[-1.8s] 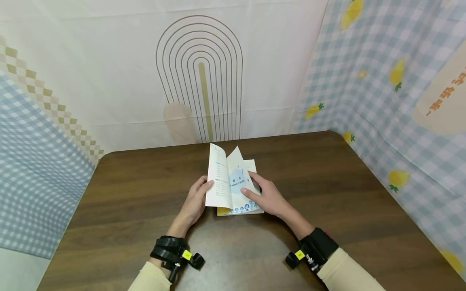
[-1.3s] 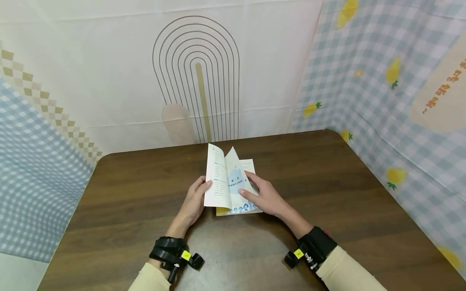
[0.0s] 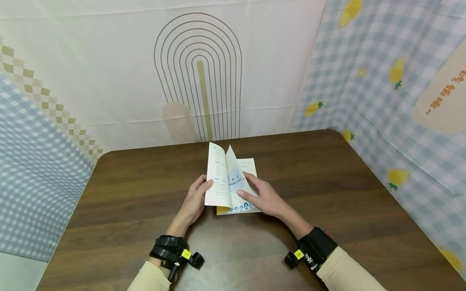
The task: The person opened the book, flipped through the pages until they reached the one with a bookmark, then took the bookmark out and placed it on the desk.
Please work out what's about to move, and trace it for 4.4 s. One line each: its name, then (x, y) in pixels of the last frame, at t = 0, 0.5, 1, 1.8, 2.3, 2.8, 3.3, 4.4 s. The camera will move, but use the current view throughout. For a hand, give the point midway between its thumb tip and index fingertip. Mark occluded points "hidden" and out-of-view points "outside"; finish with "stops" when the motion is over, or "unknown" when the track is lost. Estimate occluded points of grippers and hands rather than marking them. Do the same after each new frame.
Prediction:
right hand: (240, 181) (240, 181) (240, 182) (239, 183) (235, 185) (233, 187) (231, 189) (229, 192)

